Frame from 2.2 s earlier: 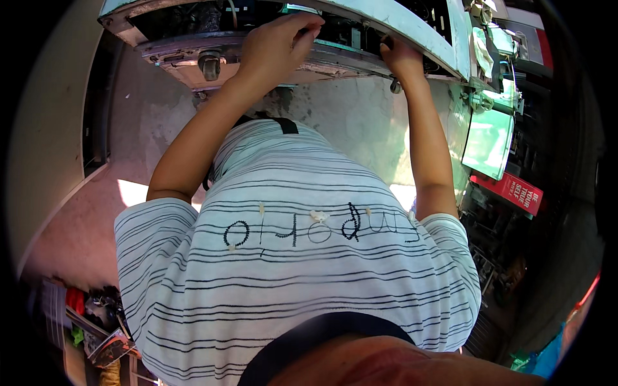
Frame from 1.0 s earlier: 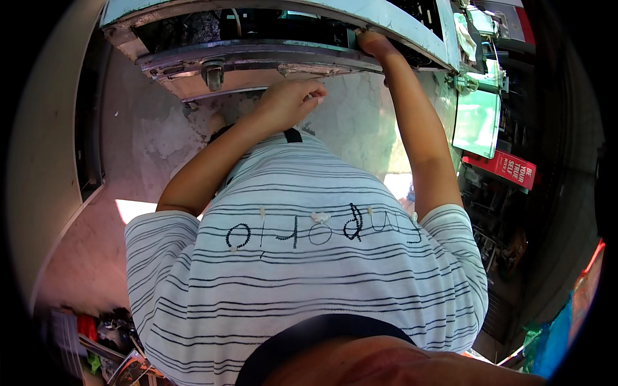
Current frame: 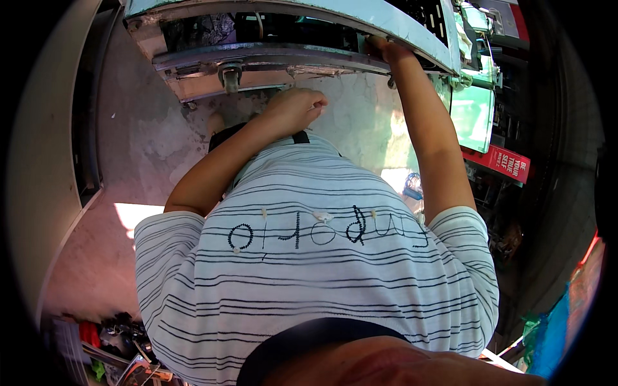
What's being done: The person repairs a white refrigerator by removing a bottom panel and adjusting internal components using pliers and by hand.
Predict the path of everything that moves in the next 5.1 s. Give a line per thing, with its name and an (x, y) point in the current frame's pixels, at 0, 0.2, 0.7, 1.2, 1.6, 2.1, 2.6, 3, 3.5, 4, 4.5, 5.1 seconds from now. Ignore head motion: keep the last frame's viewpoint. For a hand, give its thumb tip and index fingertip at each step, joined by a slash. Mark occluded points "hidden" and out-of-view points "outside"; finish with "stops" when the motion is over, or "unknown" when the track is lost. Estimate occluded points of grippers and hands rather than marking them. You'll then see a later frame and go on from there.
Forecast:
left hand: (321, 112)/(323, 105) (319, 116)/(320, 108) (314, 117)/(314, 107) (313, 115)/(313, 104) (310, 113)/(310, 103) (309, 115)/(310, 105) (308, 118)/(310, 107) (304, 115)/(306, 103) (309, 115)/(309, 103) (341, 41)/(343, 35) (338, 37)/(331, 33) (337, 42)/(329, 37)

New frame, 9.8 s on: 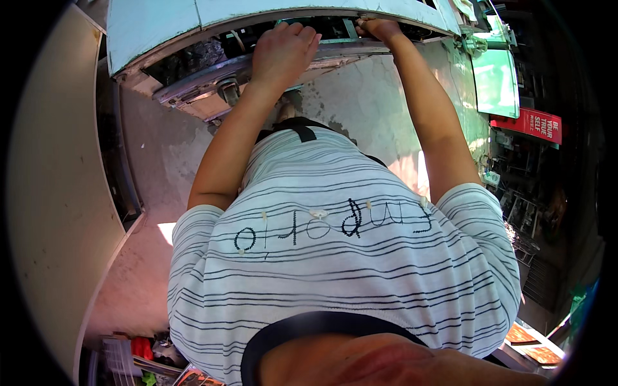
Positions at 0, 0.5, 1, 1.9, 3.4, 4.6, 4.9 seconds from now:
right hand: (354, 19)/(353, 23) (349, 19)/(351, 24) (350, 17)/(351, 21) (346, 19)/(350, 22) (354, 18)/(361, 18) (383, 52)/(382, 47) (381, 56)/(379, 52)

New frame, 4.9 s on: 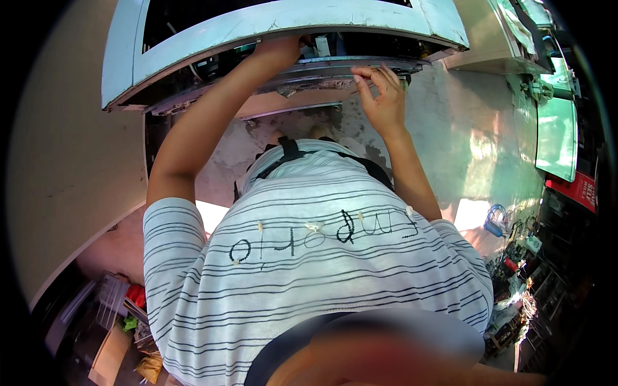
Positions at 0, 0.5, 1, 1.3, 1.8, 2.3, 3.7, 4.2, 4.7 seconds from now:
left hand: (303, 43)/(307, 37) (302, 48)/(301, 45) (276, 51)/(273, 45) (268, 52)/(265, 44) (275, 53)/(270, 47) (270, 55)/(271, 49) (259, 54)/(260, 55) (237, 66)/(238, 58) (214, 68)/(226, 57)
right hand: (357, 77)/(356, 72) (361, 85)/(360, 80) (350, 91)/(347, 85) (333, 93)/(335, 73) (313, 120)/(309, 108) (315, 129)/(307, 114) (376, 86)/(376, 76) (371, 86)/(369, 83) (366, 85)/(366, 82)

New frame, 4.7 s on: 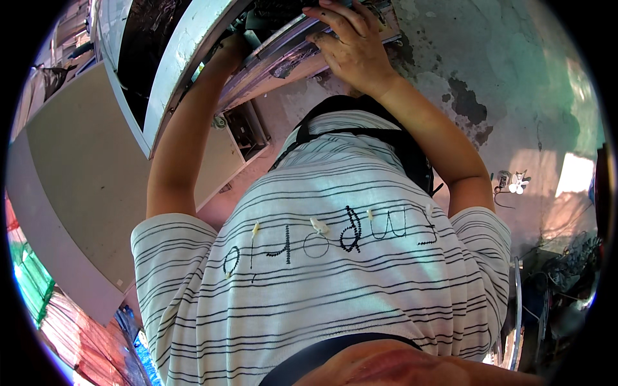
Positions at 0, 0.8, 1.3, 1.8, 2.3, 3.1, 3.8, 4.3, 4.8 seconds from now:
left hand: (231, 66)/(237, 50) (229, 63)/(237, 52) (229, 68)/(237, 51) (231, 59)/(236, 51) (244, 48)/(246, 48) (238, 58)/(240, 56) (247, 46)/(254, 43) (244, 46)/(250, 47) (248, 53)/(250, 52)
right hand: (321, 49)/(324, 42) (321, 47)/(322, 42) (319, 46)/(320, 39) (319, 47)/(320, 41) (317, 47)/(321, 42) (315, 50)/(320, 46) (316, 50)/(316, 45) (316, 51)/(315, 45) (320, 48)/(311, 39)

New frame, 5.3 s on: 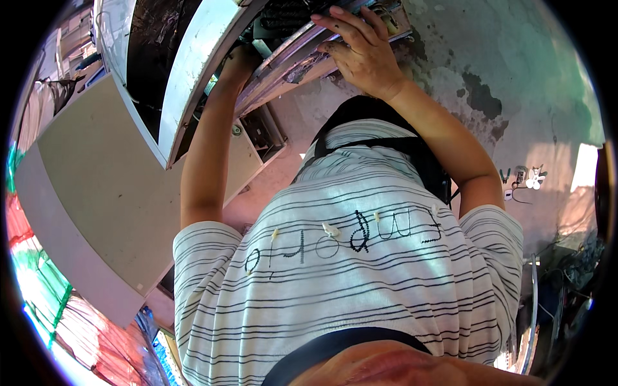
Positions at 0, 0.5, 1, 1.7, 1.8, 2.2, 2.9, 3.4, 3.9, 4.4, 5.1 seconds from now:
left hand: (257, 59)/(258, 59) (250, 61)/(251, 58) (250, 60)/(254, 55) (256, 51)/(258, 52) (256, 49)/(260, 50) (256, 55)/(256, 51) (262, 50)/(268, 50) (257, 50)/(264, 48) stops

